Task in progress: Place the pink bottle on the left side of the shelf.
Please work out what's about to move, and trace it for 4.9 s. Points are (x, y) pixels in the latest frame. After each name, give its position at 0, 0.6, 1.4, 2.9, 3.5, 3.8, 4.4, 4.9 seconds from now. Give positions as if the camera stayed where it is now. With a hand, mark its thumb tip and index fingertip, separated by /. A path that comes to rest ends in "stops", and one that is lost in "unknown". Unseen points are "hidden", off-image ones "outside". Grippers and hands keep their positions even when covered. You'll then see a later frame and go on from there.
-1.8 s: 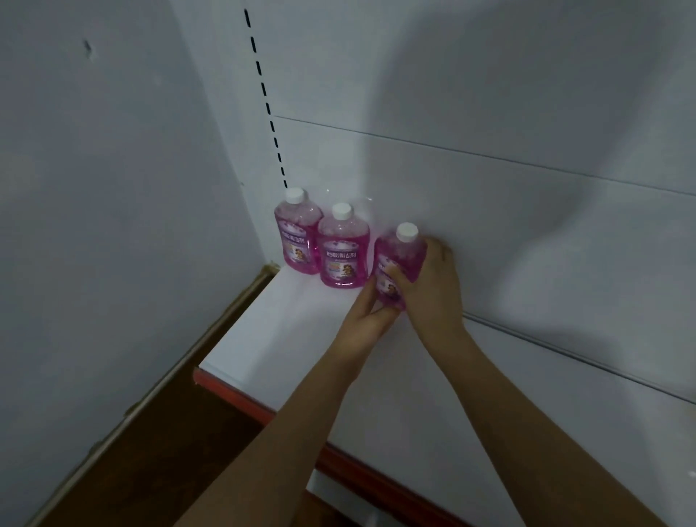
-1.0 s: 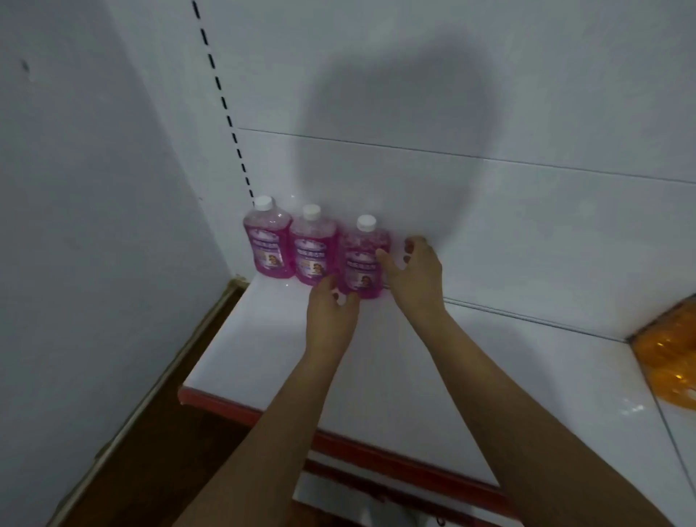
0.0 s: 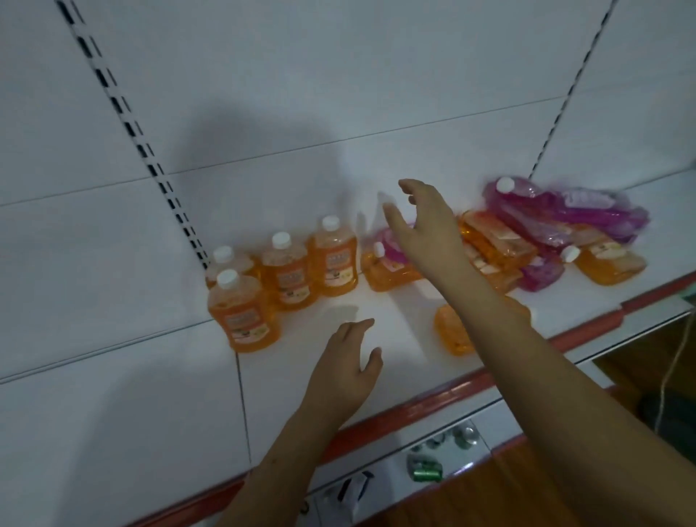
pink floor cleaner bottle: (396, 247) (419, 241) (464, 209) outside outside outside outside outside
left hand: (379, 347)/(373, 319) (407, 320)/(405, 298) (468, 234)/(452, 229) outside outside outside outside outside
right hand: (388, 204)/(401, 184) (403, 265)/(399, 226) (476, 174)/(454, 178) outside outside outside outside outside

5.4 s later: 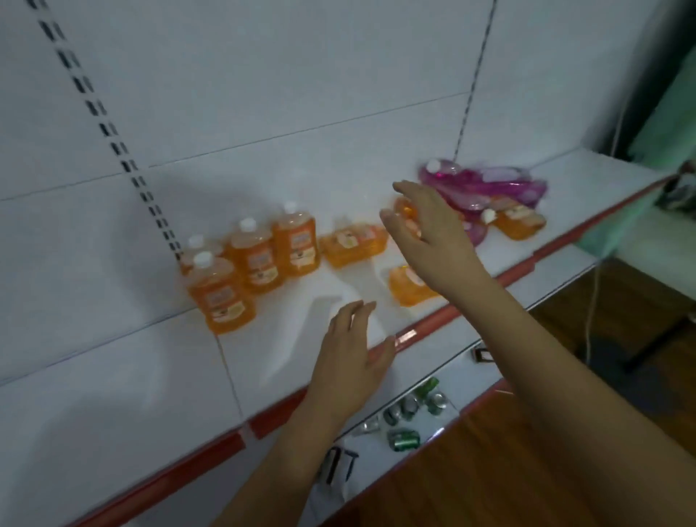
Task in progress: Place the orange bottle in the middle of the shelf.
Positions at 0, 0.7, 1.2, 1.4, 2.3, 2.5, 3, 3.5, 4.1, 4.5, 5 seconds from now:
orange floor cleaner bottle: (413, 284) (437, 281) (433, 262) (423, 258) (276, 265) stops
orange floor cleaner bottle: (353, 244) (353, 244) (353, 244) (353, 244) (353, 244) (353, 244) (353, 244) (366, 253) (373, 265) (361, 261) (317, 251)
left hand: (390, 334)/(375, 299) (442, 294)/(429, 257) (452, 260)/(438, 244) (435, 251)/(428, 248) (303, 293)/(282, 268) (311, 304)/(287, 271) (341, 271)/(338, 256) (347, 249)/(329, 248) (377, 272)/(361, 268) (369, 279)/(351, 271) (308, 275)/(272, 266)
right hand: (386, 213)/(395, 188) (453, 255)/(451, 243) (467, 236)/(454, 219) (444, 224)/(431, 214) (271, 263)/(262, 233) (271, 265)/(260, 232) (361, 213)/(358, 207) (370, 230)/(376, 229) (377, 230)/(375, 229) (362, 240)/(355, 215) (315, 254)/(300, 219)

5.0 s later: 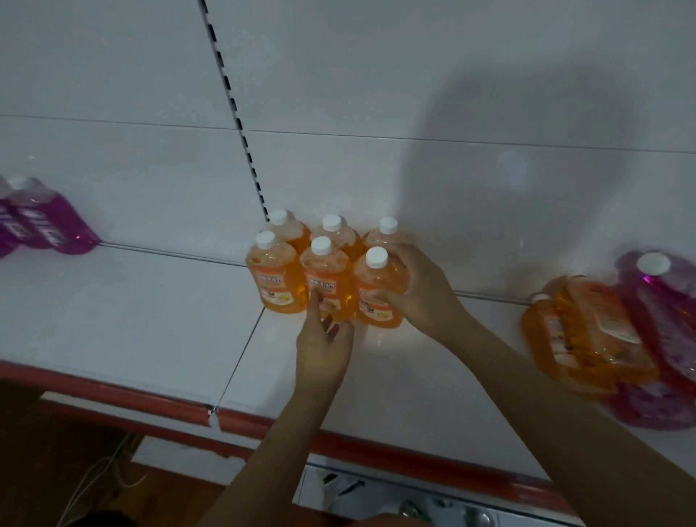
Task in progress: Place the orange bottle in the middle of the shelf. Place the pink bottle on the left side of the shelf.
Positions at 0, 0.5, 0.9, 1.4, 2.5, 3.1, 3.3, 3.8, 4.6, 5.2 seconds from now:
pink floor cleaner bottle: (672, 277) (672, 277) (672, 277) (681, 287) (589, 318) (106, 386) outside outside outside (2, 228)
left hand: (347, 312)/(320, 279) (359, 329)/(322, 288) (426, 361)/(433, 354) (650, 365)/(654, 335) (588, 371)/(564, 334) (38, 488)/(75, 425) outside outside outside (1, 273)/(4, 255)
right hand: (368, 294)/(377, 245) (374, 290)/(384, 240) (469, 257)/(486, 221) (648, 302)/outside (669, 276)/(635, 273) (47, 356)/(74, 346) outside outside outside outside/(4, 212)

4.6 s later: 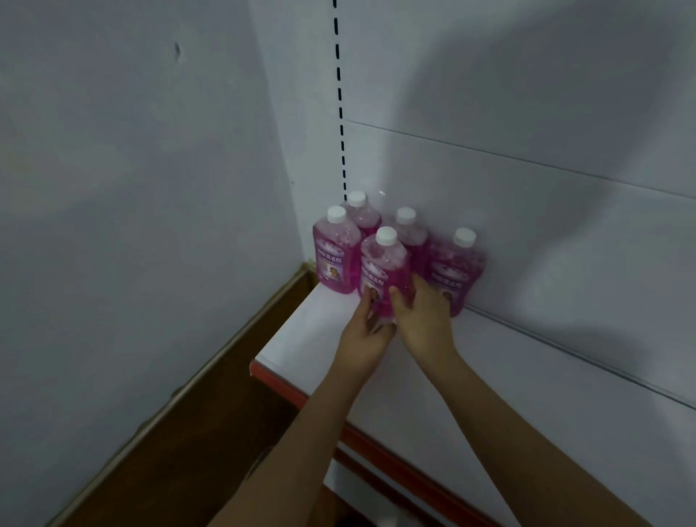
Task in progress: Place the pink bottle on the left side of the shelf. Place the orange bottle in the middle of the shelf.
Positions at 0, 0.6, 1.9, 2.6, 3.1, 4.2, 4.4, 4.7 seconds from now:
left hand: (395, 319)/(377, 281) (415, 344)/(413, 318) unknown
right hand: (392, 288)/(396, 277) (436, 279)/(439, 269) unknown

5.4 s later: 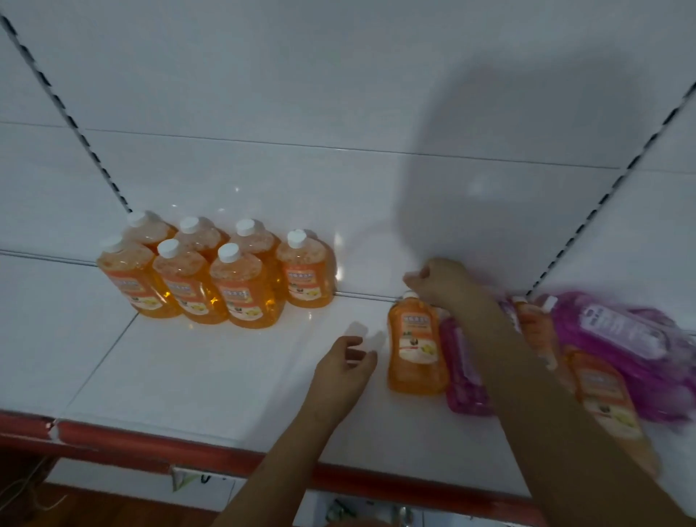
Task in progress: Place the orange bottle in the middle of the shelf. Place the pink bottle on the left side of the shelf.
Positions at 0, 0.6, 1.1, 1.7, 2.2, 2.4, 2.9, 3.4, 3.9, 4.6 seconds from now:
orange floor cleaner bottle: (416, 344) (403, 337) (337, 313) (300, 296) stops
pink floor cleaner bottle: (500, 330) (500, 330) (500, 330) (500, 330) (500, 330) (500, 330) (498, 339) (486, 315) (447, 300) (78, 424)
left hand: (373, 350)/(360, 335) (407, 380)/(397, 348) (322, 349)/(319, 327) (300, 337)/(299, 306) (304, 332)/(299, 303) (342, 349)/(346, 338) (521, 371)/(494, 375) (460, 320)/(454, 345) (409, 284)/(407, 283) (24, 387)/(52, 343)
right hand: (406, 274)/(418, 286) (391, 300)/(399, 307) (329, 294)/(334, 268) (286, 286)/(294, 248) (290, 286)/(302, 248) (320, 271)/(335, 255) (483, 288)/(478, 291) (503, 283)/(504, 291) (472, 296)/(485, 275) (112, 470)/(141, 396)

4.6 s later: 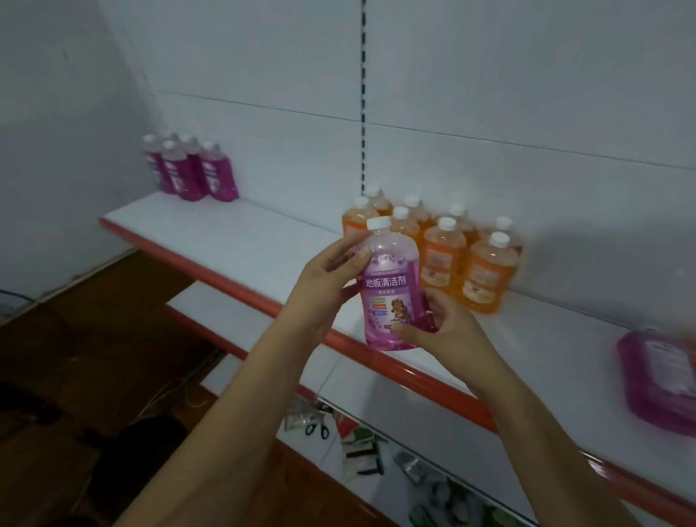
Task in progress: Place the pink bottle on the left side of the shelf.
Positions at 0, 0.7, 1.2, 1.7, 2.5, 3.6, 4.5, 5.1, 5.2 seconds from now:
pink floor cleaner bottle: (390, 287) (212, 215) (187, 189) (187, 176) (186, 172) hidden hidden hidden hidden
pink floor cleaner bottle: (662, 378) (662, 378) (662, 378) (662, 378) (662, 378) (662, 378) (629, 371) (681, 335) (677, 333)
left hand: (368, 255)/(373, 239) (206, 196)/(209, 181) (184, 182)/(187, 169) (172, 174)/(162, 168) (189, 193)/(175, 199) (542, 395)/(560, 371) (628, 380)/(623, 378) (695, 338)/(688, 367) (690, 344)/(664, 353)
right hand: (389, 327)/(400, 293) (213, 245)/(232, 224) (190, 213)/(205, 201) (187, 194)/(205, 182) (219, 183)/(235, 183) (694, 283)/outside (610, 335)/(641, 343) outside/(668, 291) outside/(685, 290)

